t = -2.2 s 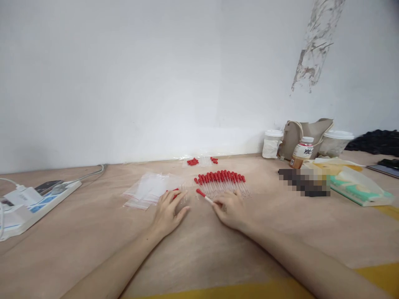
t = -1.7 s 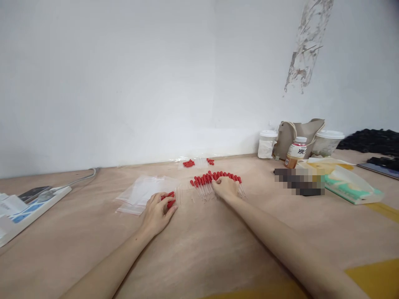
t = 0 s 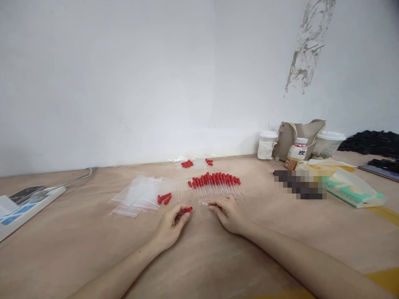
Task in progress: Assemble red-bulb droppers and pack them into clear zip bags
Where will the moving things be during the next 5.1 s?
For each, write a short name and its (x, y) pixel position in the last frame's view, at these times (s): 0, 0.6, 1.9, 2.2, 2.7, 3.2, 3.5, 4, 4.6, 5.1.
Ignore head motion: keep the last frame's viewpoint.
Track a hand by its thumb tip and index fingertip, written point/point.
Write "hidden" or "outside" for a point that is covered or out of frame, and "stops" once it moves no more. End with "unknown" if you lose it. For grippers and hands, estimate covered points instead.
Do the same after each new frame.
red rubber bulb: (188, 209) (189, 212) (189, 219) (194, 202) (207, 185) hidden hidden hidden hidden hidden
clear dropper tube: (206, 204) (200, 211) (197, 218) (204, 210) hidden hidden hidden hidden hidden hidden
red rubber bulb: hidden hidden hidden hidden hidden hidden (168, 198) (174, 213) (186, 210) (189, 209)
clear dropper tube: hidden hidden hidden hidden hidden hidden hidden hidden (211, 198) (200, 209)
left hand: (189, 213)/(192, 211) (192, 215)/(195, 216) (190, 220)/(196, 216) (182, 216)/(183, 199) (167, 204)/(167, 200) (166, 200)/(167, 198) (168, 201)/(166, 201) (168, 215)/(171, 215) (187, 211)/(191, 207) (192, 211)/(195, 211)
right hand: (213, 207)/(208, 207) (205, 215)/(202, 218) (203, 219)/(204, 223) (210, 212)/(211, 218) (204, 183)/(205, 191) (200, 183)/(205, 189) (186, 191)/(189, 194) (179, 192)/(180, 193) (216, 201)/(210, 198) (210, 211)/(206, 213)

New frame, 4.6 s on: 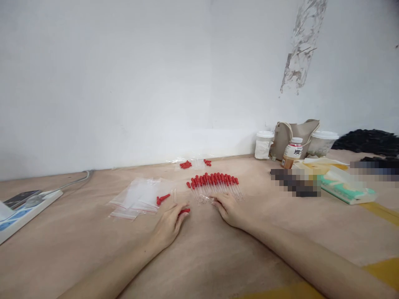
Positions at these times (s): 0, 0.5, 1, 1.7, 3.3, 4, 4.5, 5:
red rubber bulb: (185, 211) (189, 210) (194, 219) (192, 222) hidden hidden hidden hidden
clear dropper tube: (209, 199) (199, 209) (202, 216) (202, 221) hidden hidden hidden hidden
red rubber bulb: (159, 201) (159, 201) (159, 201) (159, 201) (162, 197) (168, 198) (173, 200) (184, 215)
clear dropper tube: hidden hidden hidden hidden hidden (202, 193) (212, 197) (195, 213)
left hand: (186, 212)/(190, 208) (191, 211)/(194, 212) (196, 221)/(198, 225) (196, 223)/(198, 225) (164, 196)/(163, 195) (177, 194)/(176, 195) (177, 199)/(175, 194) (185, 216)/(188, 217)
right hand: (214, 202)/(209, 199) (209, 211)/(205, 214) (210, 213)/(206, 217) (207, 219)/(210, 226) (175, 194)/(180, 187) (207, 198)/(202, 194) (215, 198)/(213, 200) (205, 213)/(200, 214)

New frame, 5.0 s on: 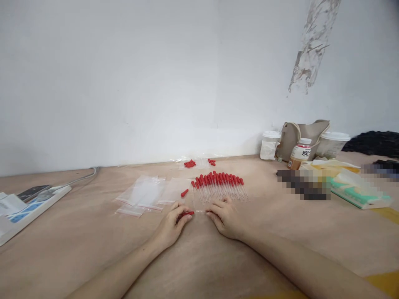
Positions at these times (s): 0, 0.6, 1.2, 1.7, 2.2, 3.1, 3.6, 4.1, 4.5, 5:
red rubber bulb: (190, 213) (192, 218) (189, 222) (189, 216) (202, 188) hidden hidden hidden hidden hidden
clear dropper tube: (201, 212) (201, 216) (200, 220) (197, 216) hidden hidden hidden hidden hidden hidden
red rubber bulb: (185, 193) (185, 193) (185, 193) (185, 193) (185, 193) (187, 191) (180, 189) (189, 213) (190, 215) (193, 219)
clear dropper tube: hidden hidden hidden hidden hidden hidden (195, 181) (208, 206) (202, 213) (203, 217)
left hand: (191, 215)/(193, 216) (194, 218)/(196, 223) (196, 223)/(195, 227) (191, 218)/(194, 214) (184, 213)/(186, 206) (185, 190)/(184, 192) (180, 192)/(181, 189) (194, 213)/(193, 218) (195, 217)/(195, 216) (196, 221)/(198, 224)
right hand: (211, 212)/(206, 214) (208, 214)/(202, 215) (207, 219)/(206, 224) (205, 219)/(206, 222) (200, 187)/(202, 194) (190, 193)/(194, 196) (198, 186)/(199, 187) (217, 208)/(212, 209) (212, 215)/(207, 215) (213, 215)/(209, 220)

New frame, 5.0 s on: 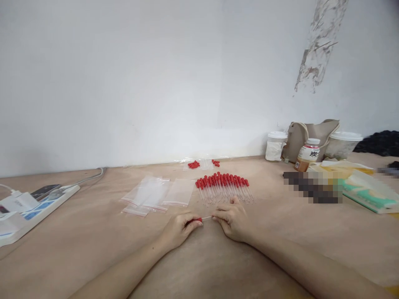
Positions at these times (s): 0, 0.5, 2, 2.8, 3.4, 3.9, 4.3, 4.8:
clear zip bag: (180, 192) (180, 192) (175, 196) (197, 232) (194, 226) (208, 231) (213, 229) (209, 228)
left hand: (201, 221)/(203, 225) (202, 223)/(203, 226) (175, 206)/(178, 208) (201, 244)/(204, 221) (201, 236)/(205, 216) (192, 233)/(200, 218) stops
right hand: (217, 216)/(213, 221) (214, 219)/(213, 225) (219, 203)/(221, 207) (220, 231)/(212, 227) (220, 244)/(210, 222) (228, 235)/(227, 241) (231, 218)/(230, 221) (216, 173)/(218, 174)

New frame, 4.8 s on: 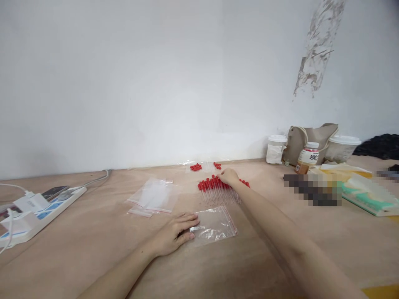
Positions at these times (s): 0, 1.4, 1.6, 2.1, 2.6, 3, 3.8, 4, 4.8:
red-bulb dropper: hidden (227, 223) (219, 223) (216, 216) stops
red-bulb dropper: hidden hidden hidden hidden hidden (248, 185) (228, 216) (218, 220) (214, 218)
right hand: (218, 175)/(220, 177) (236, 221)/(237, 218) (228, 220)/(230, 218) (235, 182)/(233, 182) (223, 172)/(224, 175) (248, 172)/(251, 176) (237, 214)/(237, 213) (230, 216)/(233, 214) (227, 177)/(229, 177)

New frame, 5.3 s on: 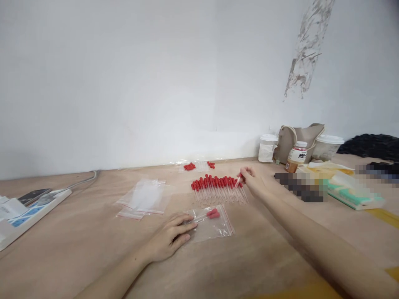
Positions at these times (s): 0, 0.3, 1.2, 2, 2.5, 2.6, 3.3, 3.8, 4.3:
red-bulb dropper: (238, 181) (239, 201) (209, 222) stops
red-bulb dropper: hidden hidden hidden (227, 182) (239, 197) (239, 204) (218, 223) (211, 225) (211, 225)
left hand: (189, 236)/(199, 225) (189, 235)/(199, 225) (189, 235)/(199, 225) (188, 236)/(200, 229) (189, 235)/(198, 219) (189, 235)/(197, 217) (189, 234)/(196, 215) (190, 235)/(197, 215) (188, 236)/(199, 231)
right hand: (240, 169)/(241, 173) (246, 188)/(249, 192) (226, 212)/(224, 207) (224, 179)/(225, 179) (242, 180)/(244, 182) (244, 186)/(247, 189) (227, 222)/(231, 220) (230, 199)/(228, 200) (214, 177)/(215, 179)

